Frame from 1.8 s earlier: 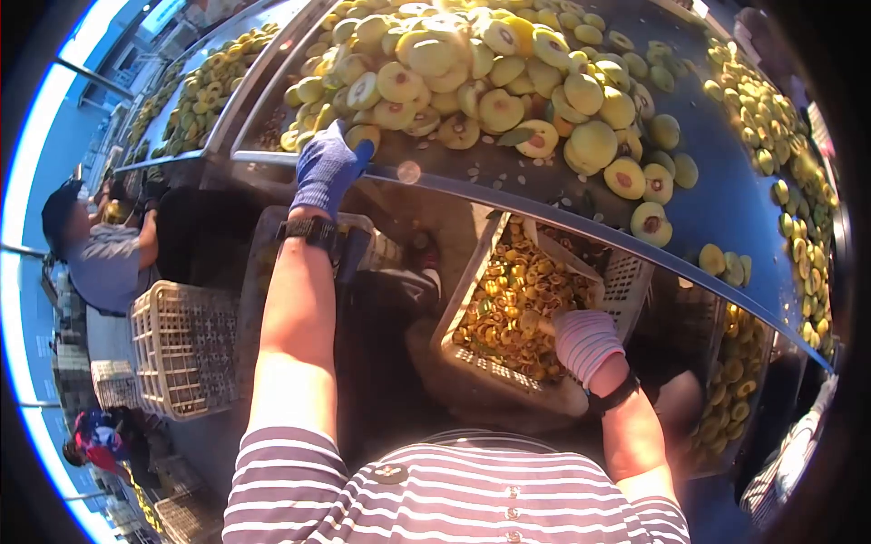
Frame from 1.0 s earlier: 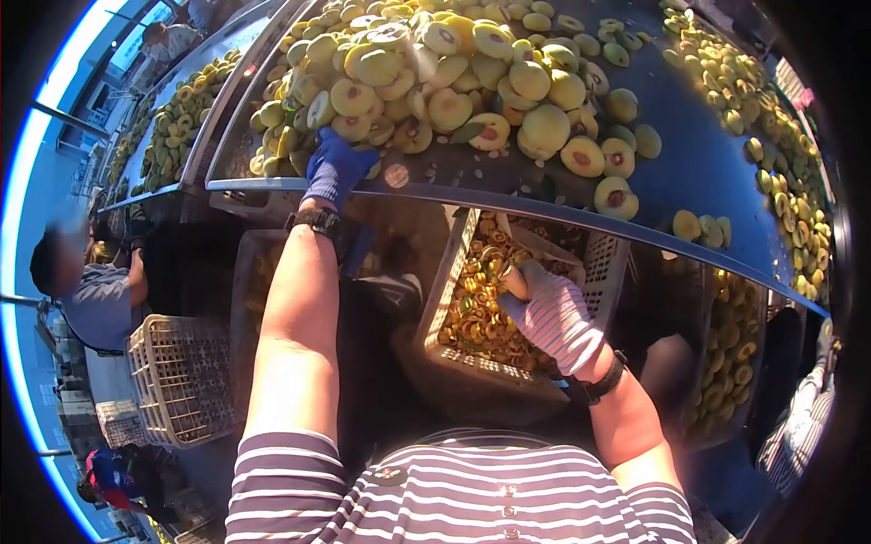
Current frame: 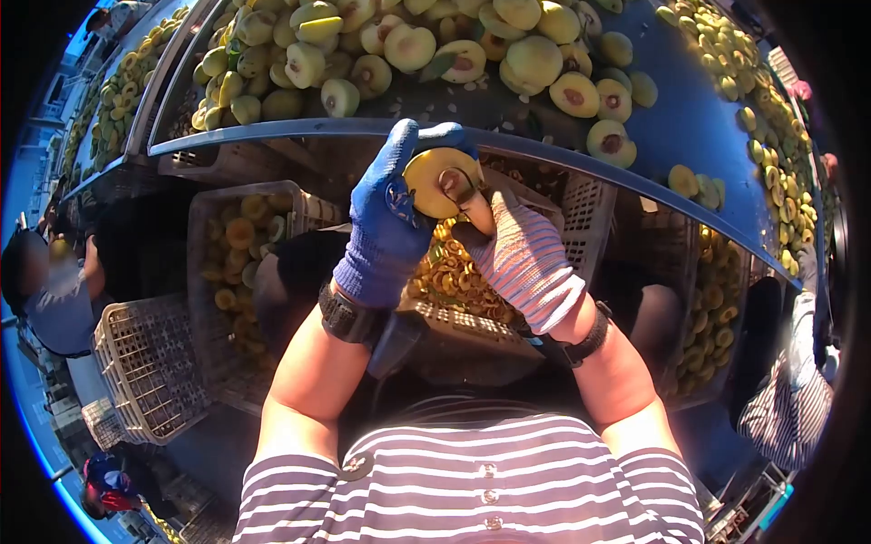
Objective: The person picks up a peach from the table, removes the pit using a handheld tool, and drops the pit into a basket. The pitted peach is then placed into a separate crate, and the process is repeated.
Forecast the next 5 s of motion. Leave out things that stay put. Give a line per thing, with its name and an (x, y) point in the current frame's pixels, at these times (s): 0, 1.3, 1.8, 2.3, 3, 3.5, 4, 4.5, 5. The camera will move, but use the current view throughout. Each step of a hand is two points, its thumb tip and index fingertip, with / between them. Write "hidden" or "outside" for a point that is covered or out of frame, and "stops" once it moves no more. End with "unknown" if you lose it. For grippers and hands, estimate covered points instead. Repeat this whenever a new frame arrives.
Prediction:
pitting tool with wooden handle: (472, 204) (470, 238) (465, 237) (473, 250) (501, 266) (497, 241) (545, 180) (486, 205) (465, 230)
yellow peach half: (441, 181) hidden (476, 202) (480, 214) (389, 209) hidden hidden hidden hidden
yellow peach half: hidden hidden hidden hidden hidden (342, 88) (487, 193) (450, 180) (454, 191)
left hand: (457, 178)/(445, 131) (478, 163)/(478, 155) (484, 156)/(491, 172) (486, 171)/(497, 186) (352, 174)/(392, 147) (369, 101)/(329, 77) (484, 231)/(528, 177) (437, 159)/(470, 128) (440, 161)/(474, 149)
right hand: (459, 226)/(482, 198) (436, 268)/(437, 275) (437, 279)/(464, 283) (448, 294)/(485, 308) (491, 303)/(501, 280) (477, 272)/(487, 259) (531, 205)/(489, 193) (466, 230)/(475, 182) (428, 262)/(430, 237)

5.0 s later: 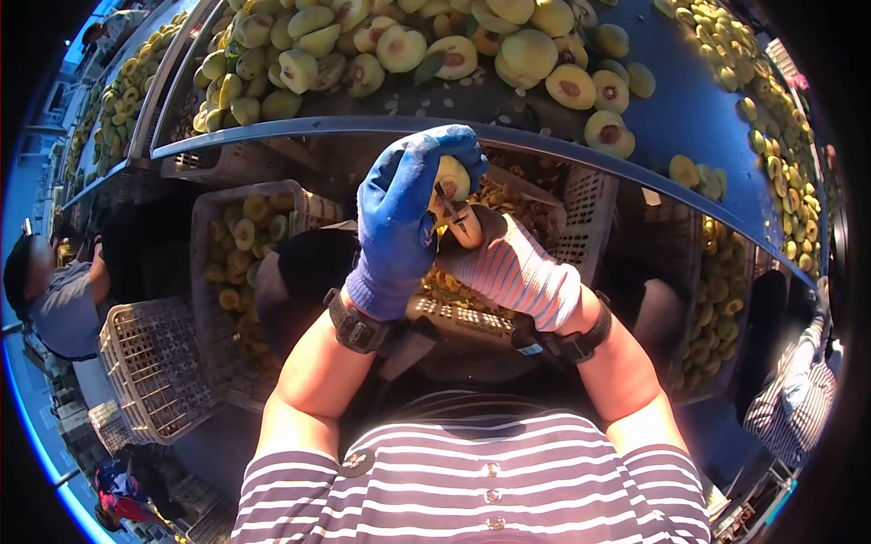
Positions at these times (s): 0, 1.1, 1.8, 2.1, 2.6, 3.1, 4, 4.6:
pitting tool with wooden handle: (461, 222) (463, 240) (446, 249) (444, 259) (488, 265) (501, 273) hidden hidden
yellow peach half: (448, 182) hidden (457, 218) (460, 236) (400, 193) hidden hidden hidden
left hand: (433, 152)/(467, 141) (473, 162)/(472, 155) (468, 170)/(487, 191) (479, 209)/(493, 212) (346, 145)/(414, 126) (202, 313)/(214, 314) (282, 283)/(267, 269) (220, 256)/(203, 244)
right hand: (425, 255)/(427, 230) (417, 283)/(420, 253) (423, 295)/(443, 291) (417, 306)/(446, 304) (478, 303)/(484, 283) (497, 304)/(508, 287) (471, 337)/(486, 313) (474, 332)/(491, 309)

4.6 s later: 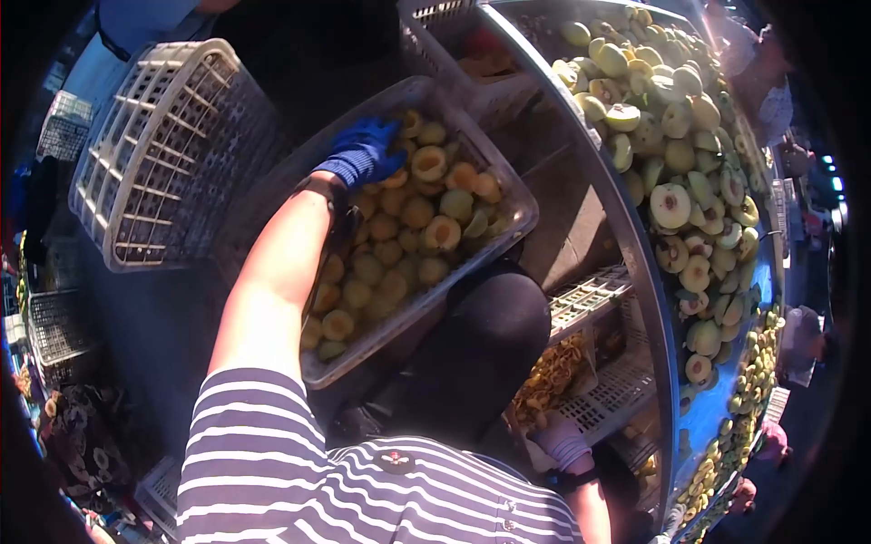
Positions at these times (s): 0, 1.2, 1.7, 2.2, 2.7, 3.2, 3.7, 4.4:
pitting tool with wooden handle: hidden (545, 432) (542, 425) (560, 430) (572, 446) (598, 429) (620, 463) (605, 467)
left hand: (401, 158)/(390, 121) (448, 190)/(446, 153) (423, 252)/(423, 220) (354, 269)/(358, 249) (309, 212)/(306, 206) (450, 345)/(465, 296) (642, 477)/(655, 468) (621, 467)/(617, 453)
right hand: (528, 432)/(543, 423) (536, 444)/(547, 433) (528, 440)/(542, 428) (543, 447)/(559, 429) (550, 462)/(567, 445) (581, 441)/(598, 430) (608, 466)/(625, 463) (584, 463)/(601, 444)

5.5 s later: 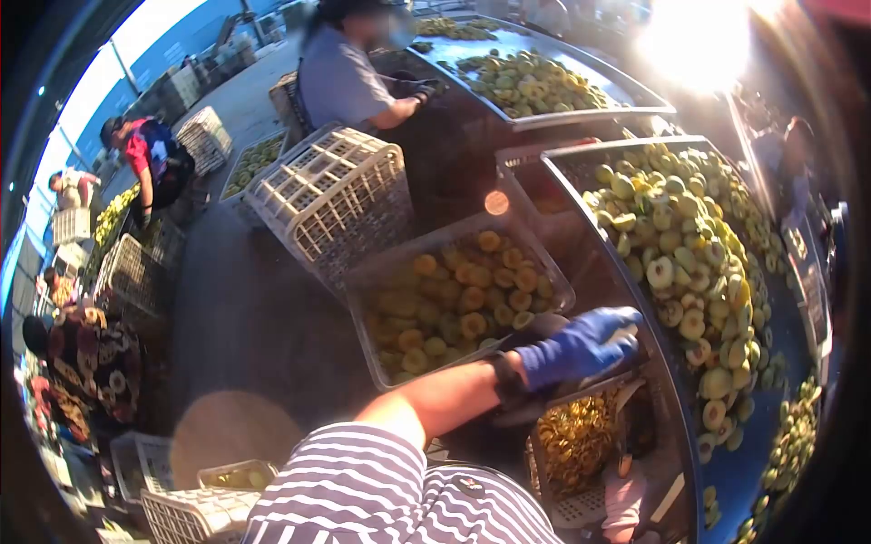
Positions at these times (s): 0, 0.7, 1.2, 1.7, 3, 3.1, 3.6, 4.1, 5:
pitting tool with wooden handle: (625, 460) (564, 471) (578, 462) (578, 454) (715, 411) (720, 413) (692, 424) (664, 424) (671, 433)
plastic crate of pitted peaches: (456, 302) (459, 298) (465, 302) (469, 298) (564, 317) stops
yellow peach half: hidden hidden hidden hidden (675, 429) (676, 424) (695, 400) (690, 404) (683, 421)
left hand: (629, 344)/(635, 315) (369, 314)/(375, 324) (380, 314)/(383, 322) (386, 294)/(388, 299) (680, 437)/(694, 423) (684, 423)/(692, 416) (699, 405)/(715, 386) (700, 398)/(705, 398) (702, 404)/(698, 414)
right hand: (610, 473)/(623, 464) (551, 480)/(566, 478) (562, 472)/(575, 470) (567, 465)/(572, 459) (697, 410)/(706, 405) (703, 406)/(709, 405) (678, 418)/(689, 415) (651, 429)/(671, 414) (653, 437)/(656, 449)

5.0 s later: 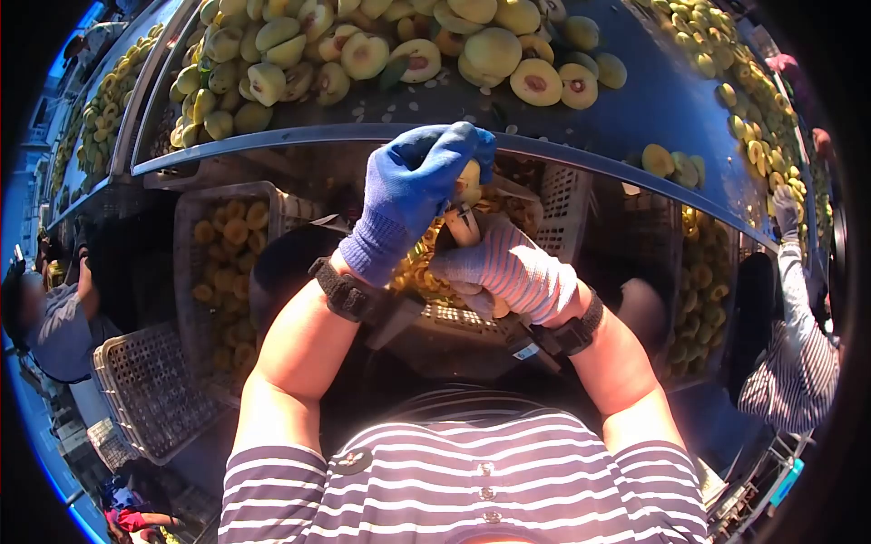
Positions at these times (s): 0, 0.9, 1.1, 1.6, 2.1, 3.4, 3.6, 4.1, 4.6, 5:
pitting tool with wooden handle: (461, 224) (505, 235) (494, 224) (546, 172) (476, 188) (439, 209) (434, 213) (433, 229) (459, 245) (471, 256)
yellow peach half: (465, 181) (203, 263) hidden hidden hidden hidden hidden hidden hidden hidden
yellow peach half: hidden hidden hidden (511, 34) (429, 159) (416, 179) (416, 178) (435, 186) (467, 203) (227, 240)
left hand: (459, 131)/(483, 139) (183, 224)/(194, 219) (257, 129)/(246, 106) (529, 50)/(522, 24) (437, 146)/(431, 97) (384, 123)/(427, 125) (410, 131)/(428, 127) (427, 139)/(442, 139) (479, 143)/(499, 162) (218, 227)/(218, 185)
right hand: (435, 269)/(463, 274) (498, 268)/(513, 239) (480, 257)/(499, 230) (528, 200)/(540, 172) (450, 217)/(464, 185) (424, 240)/(414, 195) (409, 253)/(403, 217) (410, 276)/(432, 275) (453, 302)/(469, 298) (477, 280)/(475, 257)

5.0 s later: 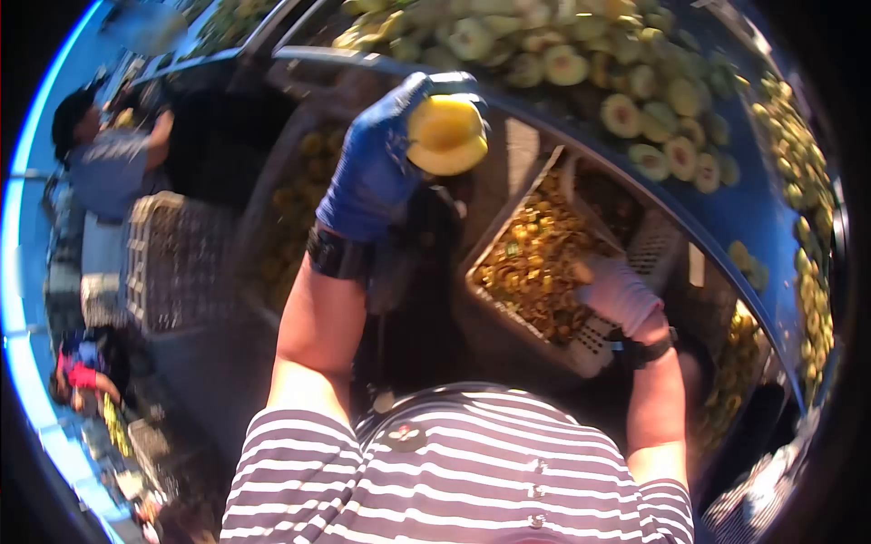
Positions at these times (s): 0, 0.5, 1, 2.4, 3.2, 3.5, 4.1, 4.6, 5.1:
pitting tool with wooden handle: (581, 269) (557, 265) (627, 228) (597, 205) (625, 232) (610, 269) (669, 246) (694, 212) (626, 202)
plastic crate of pitted peaches: (302, 204) (327, 209) (342, 195) stops
yellow peach half: (619, 116) (619, 116) (619, 116) (609, 170) (636, 209) (584, 163) hidden hidden hidden
yellow peach half: (648, 162) (648, 162) (648, 162) (648, 162) (648, 162) (648, 162) (660, 164) (642, 198) (613, 165)
left hand: (449, 118)/(465, 87) (322, 295)/(318, 284) (619, 96)/(611, 78) (619, 144)/(636, 143) (667, 169)/(671, 201) (585, 117)/(603, 120) (676, 179)/(661, 149) (641, 194)/(645, 148) (635, 174)/(640, 128)
right hand: (579, 291)/(582, 272) (557, 283)/(562, 267) (610, 243)/(622, 231) (568, 223)/(576, 182) (606, 266)/(618, 276) (601, 296)/(610, 292) (651, 257)/(667, 242) (669, 222)/(659, 207) (600, 214)/(616, 192)

